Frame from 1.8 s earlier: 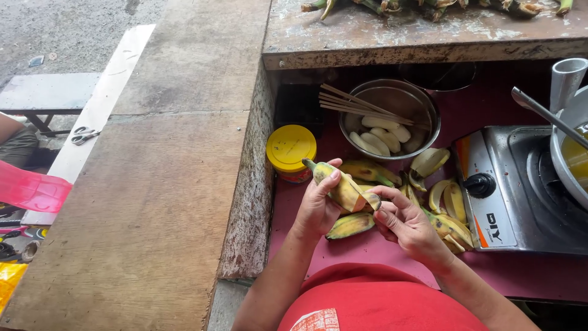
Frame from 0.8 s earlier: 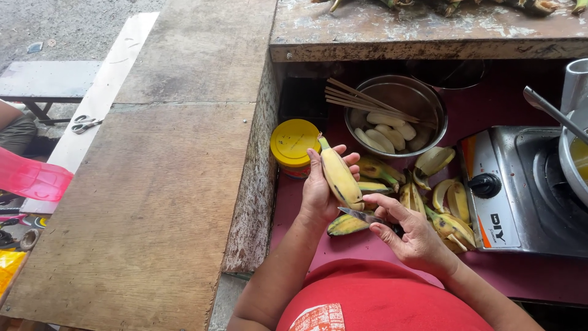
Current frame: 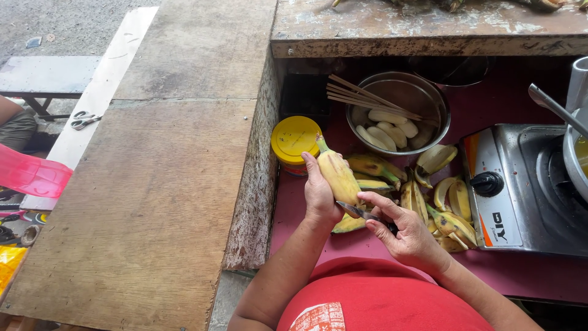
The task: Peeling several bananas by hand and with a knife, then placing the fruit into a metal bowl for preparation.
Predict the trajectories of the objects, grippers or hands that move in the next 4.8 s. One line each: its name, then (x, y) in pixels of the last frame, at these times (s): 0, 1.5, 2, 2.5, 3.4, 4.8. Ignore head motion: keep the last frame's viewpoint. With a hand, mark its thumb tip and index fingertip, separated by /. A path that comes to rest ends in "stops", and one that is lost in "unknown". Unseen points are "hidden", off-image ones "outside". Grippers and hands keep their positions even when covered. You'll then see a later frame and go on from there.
black-handled knife: (362, 214) (381, 221) (368, 202) (376, 197) (375, 206) (400, 193)
yellow banana: (339, 177) (351, 182) (342, 182) (349, 188) (356, 193) (377, 212)
left hand: (301, 155)/(339, 156) (329, 174)/(349, 158) (312, 153)/(323, 150) (339, 152)/(339, 165) (349, 159)/(347, 171) (380, 180)/(387, 173)
right hand: (368, 223)/(359, 196) (368, 192)/(366, 186) (359, 210)/(364, 176) (368, 218)/(357, 177) (371, 220)/(364, 179) (381, 200)/(376, 196)

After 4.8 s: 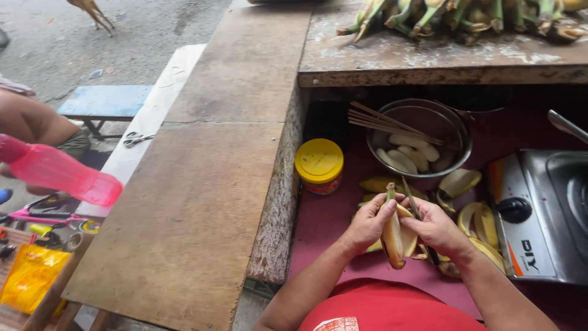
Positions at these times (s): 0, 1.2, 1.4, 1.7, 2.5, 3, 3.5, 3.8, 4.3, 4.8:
black-handled knife: (416, 213) hidden hidden (427, 198) (447, 196) (440, 207) (434, 218) (430, 213) (469, 208) (516, 202)
yellow banana: (393, 232) (395, 213) (398, 210) (397, 210) (397, 216) (394, 224) (389, 225) (389, 219) (375, 207) (399, 141)
empty banana peel: hidden hidden hidden hidden hidden hidden hidden hidden (450, 220) (474, 217)
left hand: (395, 200)/(403, 194) (384, 202)/(395, 209) (418, 234)/(390, 197) (409, 226)/(395, 196) (405, 233)/(404, 207) (403, 218)/(391, 214) (394, 210)/(391, 211) (400, 209)/(392, 199) (370, 186)/(381, 188) (382, 166)/(381, 162)
right hand: (397, 219)/(392, 215) (407, 205)/(406, 200) (414, 205)/(413, 206) (415, 209)/(416, 210) (417, 217)/(422, 212) (389, 245)/(405, 209) (403, 235)/(405, 213) (402, 231)/(407, 213) (439, 212)/(462, 195) (500, 215)/(497, 201)

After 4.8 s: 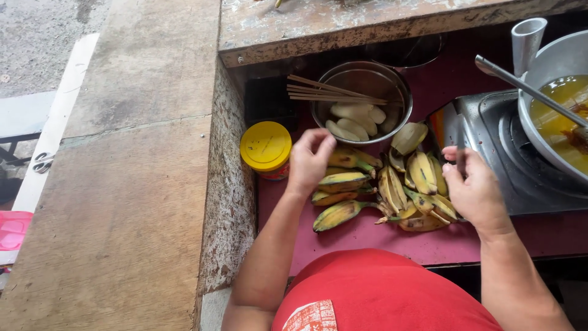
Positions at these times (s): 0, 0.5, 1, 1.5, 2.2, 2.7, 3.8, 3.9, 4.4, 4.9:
black-handled knife: (460, 152) (412, 197) (411, 195) (369, 172) (377, 179) (368, 194) (351, 198) (348, 198) (357, 193) (377, 195)
long-stemmed yellow-green banana: (343, 181) (351, 189) (326, 169) (324, 157) (271, 199) (281, 210) (291, 189) (292, 186) (297, 189) (318, 189)
left hand: (332, 140)/(330, 135) (355, 204)/(344, 185) (321, 169)/(327, 155) (322, 162)/(322, 150) (335, 172)/(325, 153) (307, 154)/(338, 152) (289, 158)/(325, 155) (291, 160)/(323, 154) (330, 181)/(322, 157) (339, 186)/(329, 159)
right hand: (448, 167)/(444, 154) (408, 179)/(394, 164) (410, 173)/(397, 153) (374, 184)/(370, 153) (376, 167)/(367, 150) (372, 183)/(350, 178) (352, 204)/(344, 183) (352, 202)/(344, 183) (355, 187)/(353, 183) (374, 168)/(356, 165)

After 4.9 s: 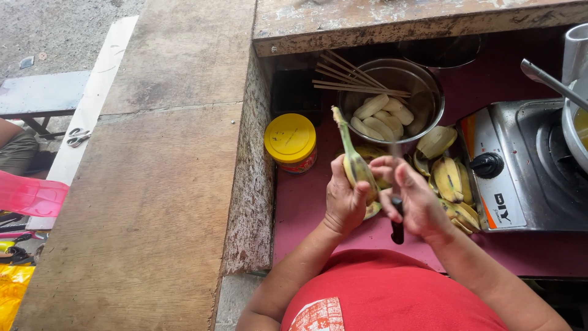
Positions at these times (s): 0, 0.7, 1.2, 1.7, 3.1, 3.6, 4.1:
black-handled knife: (397, 195) hidden hidden hidden (415, 160) (416, 164) (432, 169)
long-stemmed yellow-green banana: (360, 175) (378, 180) (375, 175) (372, 171) (386, 183) (392, 180) (394, 193)
left hand: (360, 182)/(350, 155) (367, 175)/(363, 177) (341, 179)/(327, 197) (377, 205)/(360, 172) (404, 190)/(380, 162) (405, 194)/(386, 164) (418, 206)/(395, 165)

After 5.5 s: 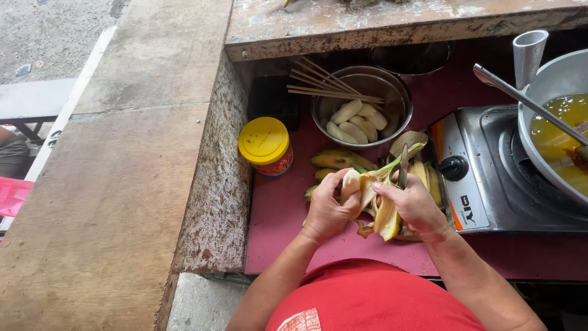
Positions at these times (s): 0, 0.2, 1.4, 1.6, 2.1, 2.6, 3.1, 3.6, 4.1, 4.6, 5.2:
black-handled knife: (403, 170) (405, 169) (421, 159) (390, 178) (357, 183) (352, 182) (358, 186) (349, 205) (332, 197) (339, 187) (346, 195)
long-stemmed yellow-green banana: (351, 186) (328, 182) (344, 122) stops
yellow-green banana: (338, 160) (338, 160) (338, 160) (341, 158) (313, 158) (320, 166) (319, 166) (303, 163) (306, 170) (306, 173) (316, 174)
long-stemmed banana peel: (384, 204) (387, 194) (396, 185) stops
left hand: (357, 191)/(350, 168) (336, 179)/(336, 162) (336, 166)/(322, 144) (335, 173)/(330, 151) (315, 153)/(311, 150) (316, 158)/(318, 160) (327, 163)/(309, 157) (291, 144)/(308, 148) (274, 152)/(305, 148) (291, 171)/(307, 156) (319, 172)/(315, 160)
right hand: (371, 185)/(375, 189) (389, 178)/(391, 180) (421, 184)/(418, 167) (394, 188)/(390, 177) (364, 189)/(360, 165) (355, 189)/(354, 159) (357, 169)/(348, 156) (354, 191)/(332, 176) (339, 206)/(329, 180) (334, 188)/(332, 182) (349, 175)/(337, 176)

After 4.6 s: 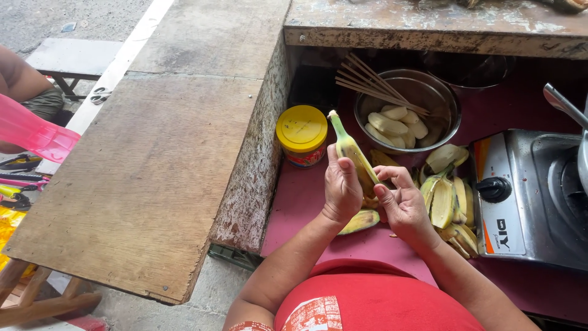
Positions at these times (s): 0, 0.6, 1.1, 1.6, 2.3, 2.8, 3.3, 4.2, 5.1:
black-handled knife: (382, 187) (384, 197) (394, 201) (399, 184) (411, 155) (418, 164) (406, 165) (421, 172) hidden
yellow-green banana: (358, 165) (362, 169) (364, 182) (382, 188) (382, 185) (379, 195) (380, 193) (384, 188) (372, 130)
empty banana peel: hidden hidden hidden hidden hidden hidden hidden (409, 215) (447, 204)
left hand: (339, 162)/(352, 150) (363, 169)/(357, 156) (354, 154)/(358, 169) (387, 178)/(379, 183) (385, 188)/(375, 181) (373, 183)/(382, 191) (399, 219)/(374, 171) (389, 191)/(391, 177) (388, 172)/(394, 166)
right hand: (377, 187)/(375, 181) (392, 177)/(377, 176) (380, 211)/(376, 178) (388, 190)/(378, 183) (401, 184)/(386, 173) (396, 181)/(395, 180) (397, 187)/(404, 195) (405, 198)/(406, 207) (459, 181)/(462, 201)

